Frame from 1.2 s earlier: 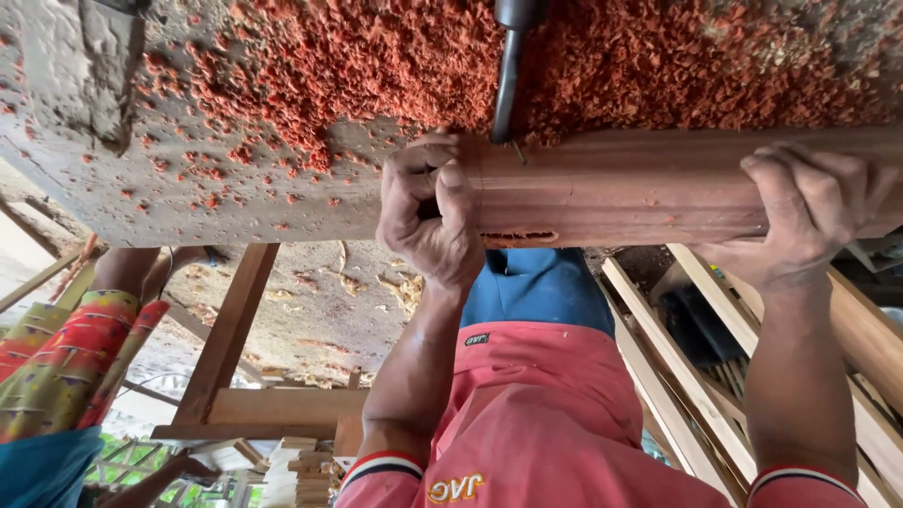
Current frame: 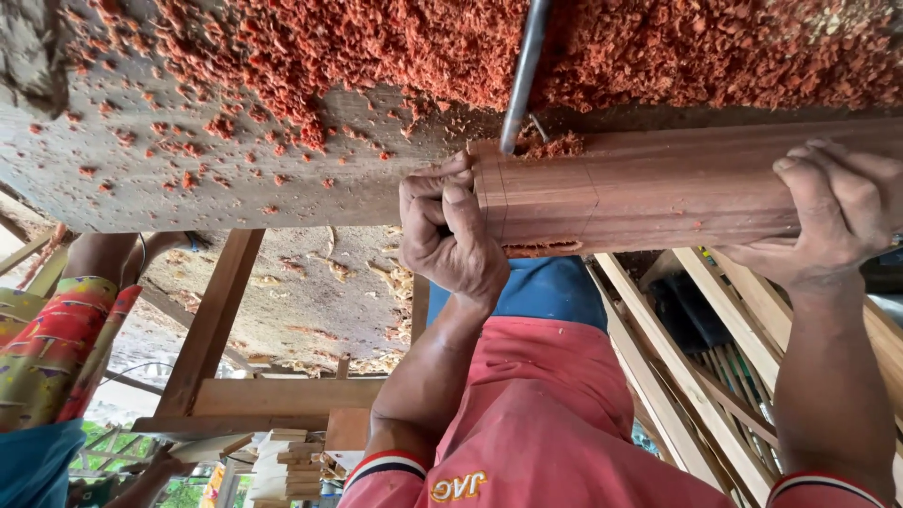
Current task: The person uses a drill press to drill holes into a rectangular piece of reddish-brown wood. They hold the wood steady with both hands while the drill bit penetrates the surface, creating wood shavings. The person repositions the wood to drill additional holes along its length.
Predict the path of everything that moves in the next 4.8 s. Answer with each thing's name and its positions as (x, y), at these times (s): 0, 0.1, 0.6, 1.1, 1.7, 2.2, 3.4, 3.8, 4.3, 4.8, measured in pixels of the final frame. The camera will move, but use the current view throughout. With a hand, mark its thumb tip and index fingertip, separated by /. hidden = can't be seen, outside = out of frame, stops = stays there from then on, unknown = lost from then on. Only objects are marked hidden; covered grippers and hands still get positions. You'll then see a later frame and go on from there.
reddish-brown wooden plank: (684, 185) (686, 186) (691, 181) (698, 174) (692, 180) (694, 170) (707, 161) (711, 158) (708, 172) (687, 185)
left hand: (450, 186)/(469, 212) (452, 184)/(473, 208) (452, 180)/(469, 216) (452, 181)/(468, 215) (450, 192)/(468, 220) (445, 179)/(470, 205) (449, 165)/(470, 198) (448, 151)/(468, 188) (479, 162)/(478, 183) (472, 190)/(475, 208)
right hand: (695, 222)/(784, 162) (703, 210)/(785, 163) (700, 231)/(791, 159) (713, 218)/(791, 157) (713, 224)/(797, 152) (708, 233)/(805, 147) (730, 198)/(808, 139) (713, 229)/(813, 133) (705, 223)/(791, 142) (676, 236)/(772, 164)

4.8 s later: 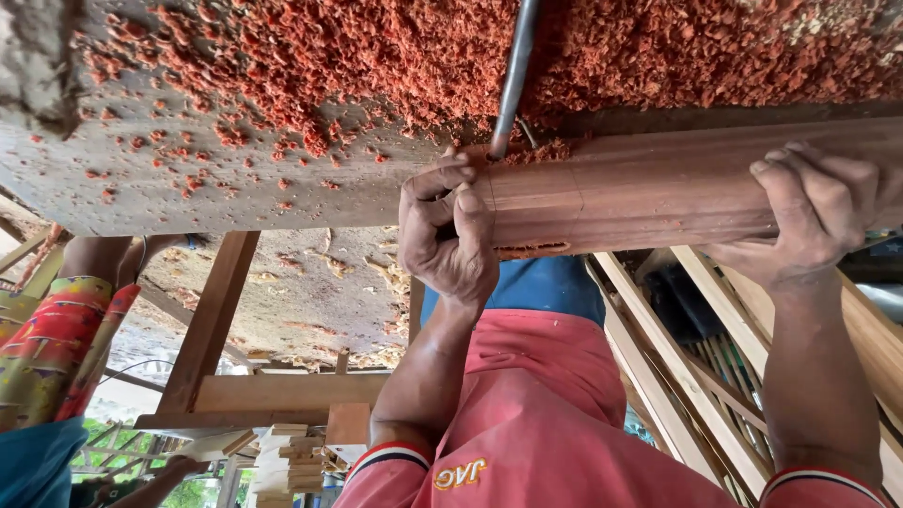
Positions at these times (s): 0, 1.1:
left hand: (468, 198)/(471, 214) (465, 173)/(472, 192)

